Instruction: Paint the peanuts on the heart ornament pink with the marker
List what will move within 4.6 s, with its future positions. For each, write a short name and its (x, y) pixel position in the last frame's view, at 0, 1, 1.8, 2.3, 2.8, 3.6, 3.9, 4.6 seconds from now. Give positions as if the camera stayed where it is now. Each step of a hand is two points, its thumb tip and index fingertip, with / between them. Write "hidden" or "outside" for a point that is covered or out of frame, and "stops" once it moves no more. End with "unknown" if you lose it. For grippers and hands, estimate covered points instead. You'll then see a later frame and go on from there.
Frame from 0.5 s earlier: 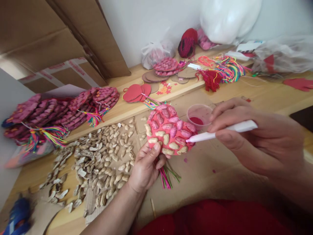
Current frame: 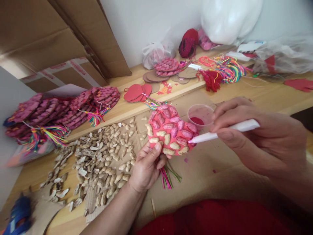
red heart ornament with peanuts and tassel: (170, 131) (169, 131) (166, 133) (164, 135) (164, 137) (165, 137) (166, 136) (167, 137)
white marker with pink tip: (224, 133) (214, 134) (204, 137) (204, 138) (203, 140) (207, 142) (205, 140) (208, 142)
left hand: (161, 144)/(163, 147) (163, 140)/(165, 148) (163, 139)/(169, 149) (164, 139)/(173, 149) (165, 140)/(173, 152) (165, 140)/(173, 154) stops
right hand: (215, 133)/(214, 133) (207, 138)/(206, 136) (203, 143)/(194, 138) (202, 142)/(198, 139) (201, 144)/(195, 140) (202, 145)/(197, 142) (201, 144)/(195, 140) (202, 145)/(199, 142)

